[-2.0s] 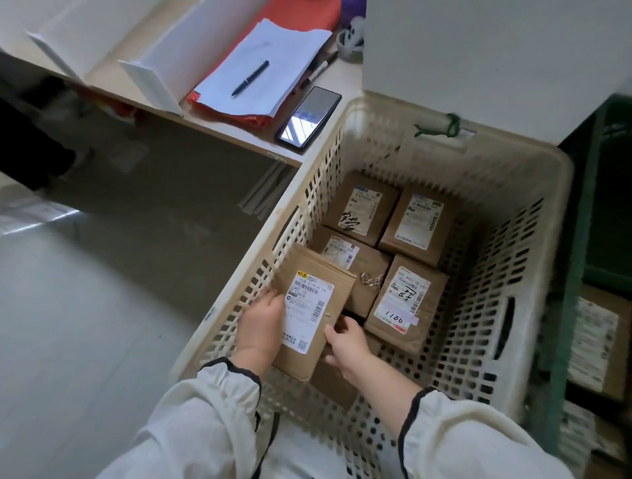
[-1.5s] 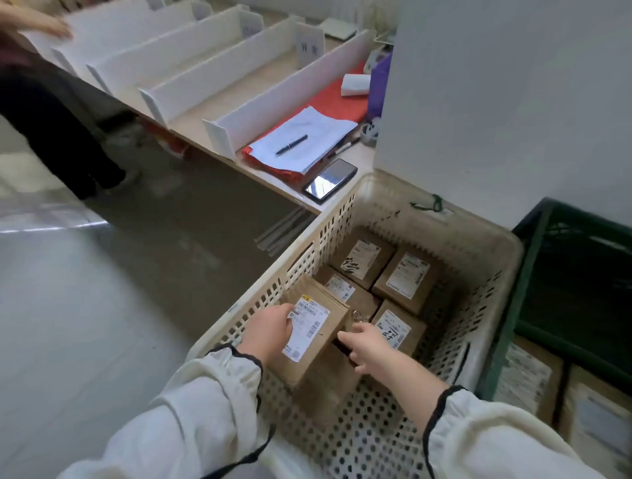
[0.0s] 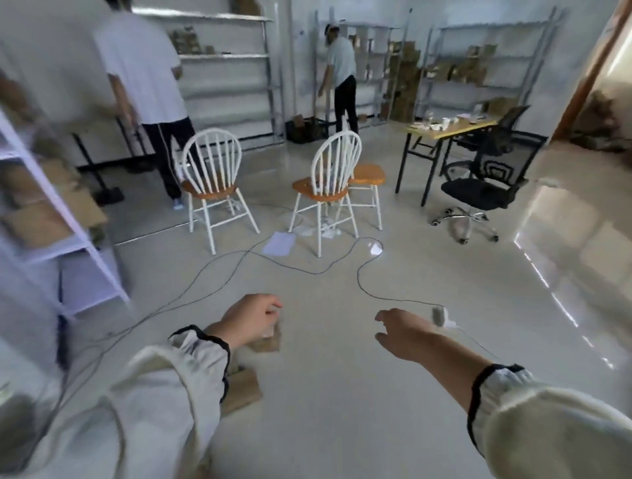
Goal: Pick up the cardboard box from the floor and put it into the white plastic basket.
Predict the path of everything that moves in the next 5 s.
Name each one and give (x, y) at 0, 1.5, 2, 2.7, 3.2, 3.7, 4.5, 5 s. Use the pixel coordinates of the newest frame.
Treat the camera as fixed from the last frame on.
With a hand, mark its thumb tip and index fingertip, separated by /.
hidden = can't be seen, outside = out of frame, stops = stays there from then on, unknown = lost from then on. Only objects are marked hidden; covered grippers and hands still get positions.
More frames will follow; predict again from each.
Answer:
small taped cardboard box marked 1786: (265, 339) (265, 339) (269, 334) (268, 343) (270, 341) (267, 336) (287, 223) (326, 189)
left hand: (275, 312)/(280, 306) (257, 327)/(255, 327) (264, 334)/(253, 325) (248, 325)/(246, 329) (259, 331)/(256, 335) (253, 327)/(254, 329) (268, 205)/(273, 208) (307, 165)/(312, 170)
right hand: (376, 328)/(376, 312) (282, 319)/(283, 316) (276, 321)/(279, 312) (282, 318)/(288, 320) (276, 331)/(278, 332) (274, 326)/(273, 330) (300, 212)/(296, 210) (340, 179)/(336, 176)

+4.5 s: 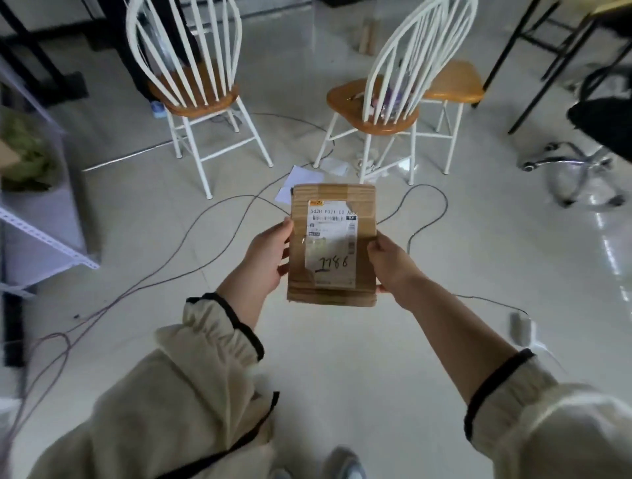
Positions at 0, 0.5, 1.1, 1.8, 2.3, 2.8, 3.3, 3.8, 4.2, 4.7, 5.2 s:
small taped cardboard box marked 1786: (333, 244) (542, 264) hidden hidden hidden hidden hidden hidden hidden hidden hidden
left hand: (292, 218)/(306, 227) (484, 175)/(498, 202) unknown
right hand: (373, 243)/(359, 228) outside/(613, 250) unknown

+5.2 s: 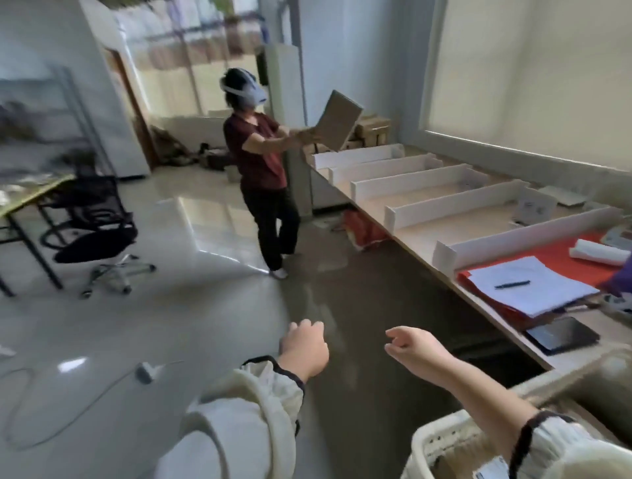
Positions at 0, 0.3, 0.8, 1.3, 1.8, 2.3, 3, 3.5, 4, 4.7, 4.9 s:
left hand: (320, 338)/(318, 328) (69, 426)/(73, 410) unknown
right hand: (385, 345)/(384, 335) (169, 374)/(176, 360) outside outside outside outside outside outside outside outside outside

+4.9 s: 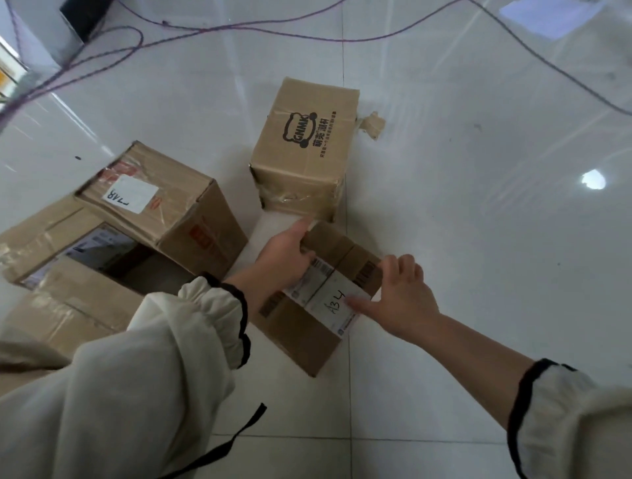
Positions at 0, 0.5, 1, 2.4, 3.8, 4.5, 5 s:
left hand: (312, 247)/(311, 211) (272, 261)/(252, 273) (272, 258)/(264, 284) unknown
right hand: (344, 295)/(378, 268) (364, 265)/(371, 286) (368, 271)/(368, 287) unknown

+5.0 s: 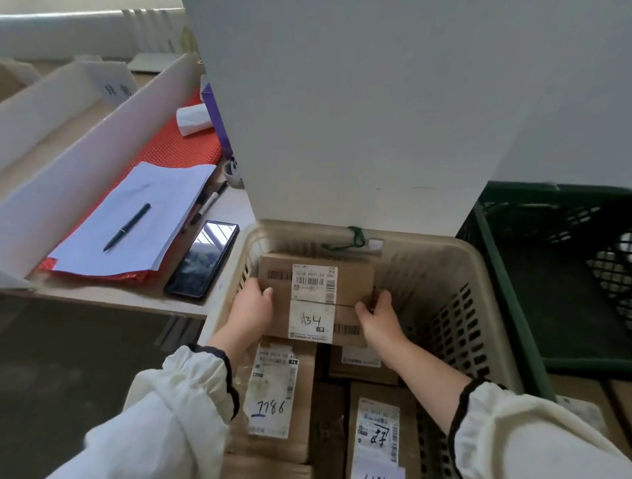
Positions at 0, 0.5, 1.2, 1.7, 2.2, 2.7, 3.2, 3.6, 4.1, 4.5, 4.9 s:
cardboard box with white and yellow printed label: (267, 470) (267, 470) (267, 470) outside outside outside outside hidden hidden hidden hidden
SIBIONICS cardboard box marked A34: (315, 300) (306, 305) (303, 312) (303, 312) (303, 312) (303, 312) hidden hidden hidden hidden hidden
left hand: (268, 286)/(264, 284) (271, 300)/(271, 305) (286, 442)/(287, 388) outside/(246, 473) outside/(243, 473) outside unknown
right hand: (360, 303)/(368, 292) (346, 296)/(347, 296) outside outside outside outside unknown

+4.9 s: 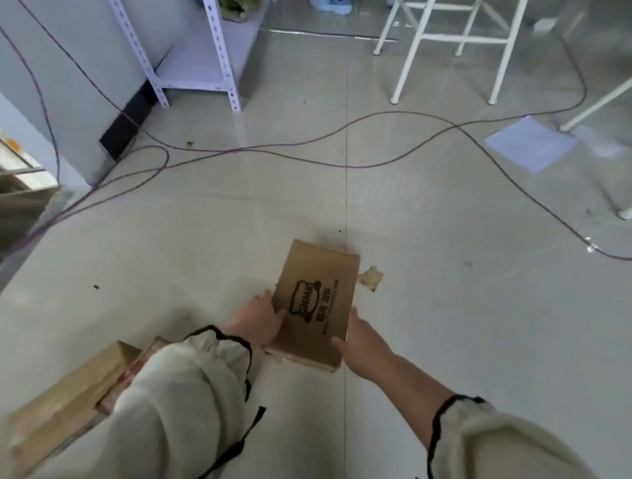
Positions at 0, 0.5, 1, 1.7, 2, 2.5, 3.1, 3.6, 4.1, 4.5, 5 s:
GNMK bear-logo cardboard box marked 7786: (314, 304) (359, 310) (370, 320) (376, 331) (379, 354) (364, 327) (361, 322) (434, 287) hidden hidden hidden
left hand: (284, 306)/(269, 301) (354, 309)/(347, 301) (349, 326)/(326, 288) (330, 333)/(326, 341) (328, 353)/(327, 358) (318, 313)/(327, 320) (323, 314)/(333, 320) (375, 282)/(386, 292) unknown
right hand: (333, 334)/(350, 306) (399, 344)/(394, 334) (384, 375)/(370, 367) (423, 369)/(425, 349) (410, 402)/(396, 398) (394, 340)/(381, 340) (394, 336)/(377, 335) (506, 314)/(466, 312) unknown

